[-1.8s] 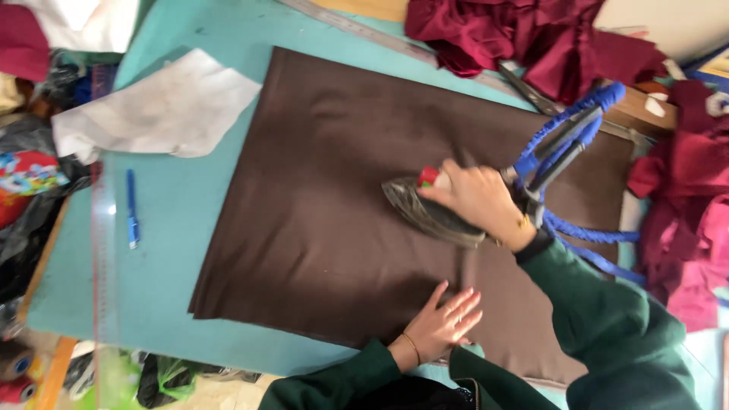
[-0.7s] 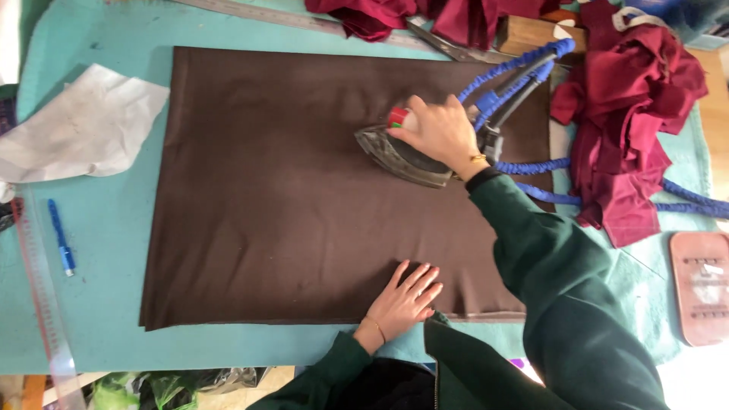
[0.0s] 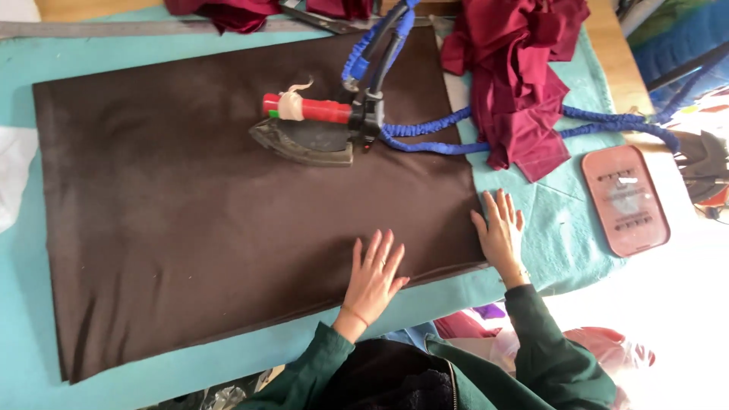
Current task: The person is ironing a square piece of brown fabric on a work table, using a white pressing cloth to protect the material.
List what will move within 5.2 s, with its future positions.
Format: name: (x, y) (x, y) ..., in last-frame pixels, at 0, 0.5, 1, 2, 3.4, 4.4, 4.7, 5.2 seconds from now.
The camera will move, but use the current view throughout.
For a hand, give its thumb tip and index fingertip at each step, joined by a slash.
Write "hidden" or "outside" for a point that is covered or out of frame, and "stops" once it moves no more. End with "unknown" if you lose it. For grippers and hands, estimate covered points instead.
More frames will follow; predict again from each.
steam iron with red handle and blue hose: (312, 129) (312, 129) (312, 129) (312, 129) (300, 139) (357, 213) (378, 251) (392, 250)
crumpled burgundy fabric: (518, 74) (517, 55) (525, 34) (524, 49) stops
left hand: (409, 278)/(403, 247) (422, 271)/(417, 233) (428, 287)/(430, 252) (404, 277)/(393, 243) (374, 307)/(373, 297) (373, 320)/(376, 300) (381, 333)/(384, 317) (381, 337)/(382, 320)
right hand: (468, 215)/(481, 193) (477, 141)/(474, 121) (491, 104)/(501, 101) (441, 181)/(458, 152) (264, 119)/(283, 106) (324, 215)/(347, 196) (356, 271)/(371, 245) (372, 280)/(382, 245)

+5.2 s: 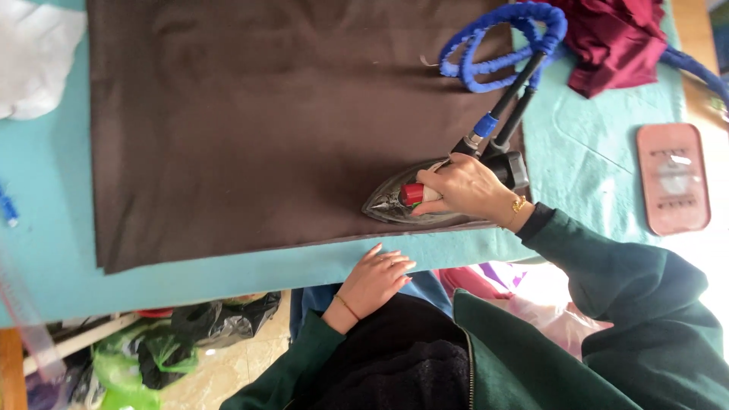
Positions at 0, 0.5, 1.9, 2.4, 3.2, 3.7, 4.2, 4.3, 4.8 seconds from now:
steam iron with red handle and blue hose: (435, 195) (489, 206) (446, 50) (480, 122) (495, 52) (491, 79) (481, 162) (474, 159) (467, 162)
left hand: (410, 279)/(413, 264) (414, 268)/(418, 253) (447, 202)/(458, 175) (449, 206)/(455, 178) (449, 209)/(457, 180) (449, 208)/(457, 179) (445, 218)/(444, 229) (449, 223)/(447, 233) (422, 207)/(426, 207)
right hand: (415, 218)/(430, 185) (472, 210)/(498, 192) outside/(461, 9) (478, 77)/(505, 84) outside/(527, 13) (497, 19)/(520, 38) (471, 133)/(500, 132) (464, 130)/(490, 129) outside

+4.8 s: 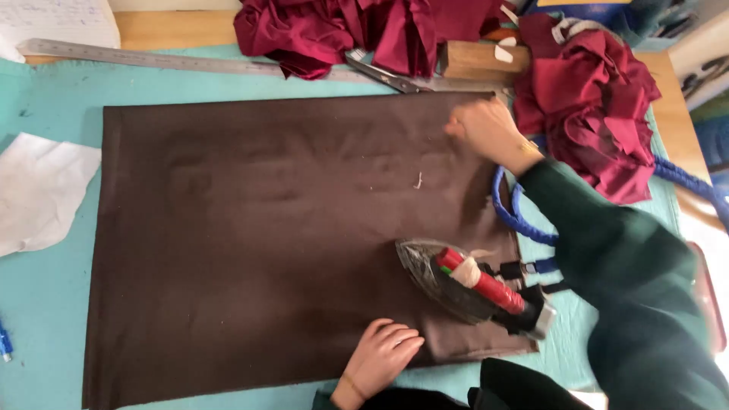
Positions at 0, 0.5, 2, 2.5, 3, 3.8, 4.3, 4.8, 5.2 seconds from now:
steam iron with red handle and blue hose: (465, 281) (465, 281) (465, 281) (437, 262) (380, 169) (376, 161) (375, 154) (413, 226) (435, 218)
tailor's scissors with red handles: (385, 75) (381, 77) (333, 82) stops
left hand: (416, 344)/(420, 344) (384, 322)/(371, 291) (371, 317)/(350, 289) (390, 332)/(380, 305) (408, 332)/(400, 307) stops
right hand: (445, 129)/(460, 130) (403, 81)/(402, 82) (456, 272)/(462, 240) (425, 259)/(441, 241) (359, 144)/(388, 146) (353, 134)/(382, 132) (355, 119)/(382, 125) (396, 203)/(424, 204) (422, 192)/(450, 196)

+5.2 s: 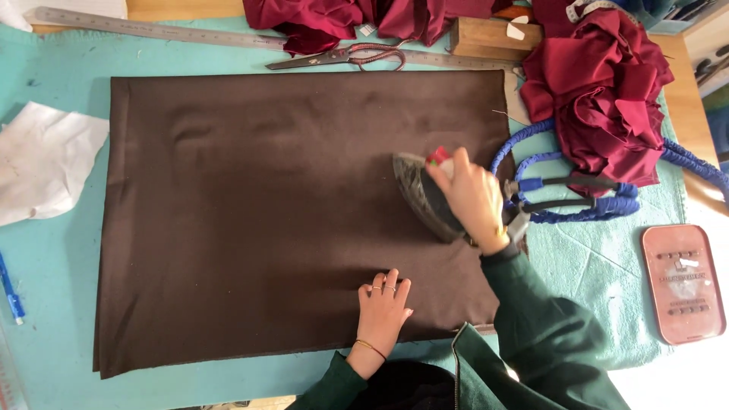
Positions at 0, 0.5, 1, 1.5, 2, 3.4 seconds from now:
steam iron with red handle and blue hose: (442, 196) (444, 133) (443, 135) (469, 215) (483, 179) (342, 235)
left hand: (408, 312)/(403, 284) (408, 312)/(404, 283) (408, 313)/(408, 272) (418, 304)/(407, 265) (426, 312)/(422, 271) (377, 344)/(359, 308)
right hand: (430, 168)/(459, 172) (437, 95)/(464, 107) (434, 99)/(464, 107) (465, 187)/(492, 192) (480, 147)/(507, 155) (313, 237)/(338, 216)

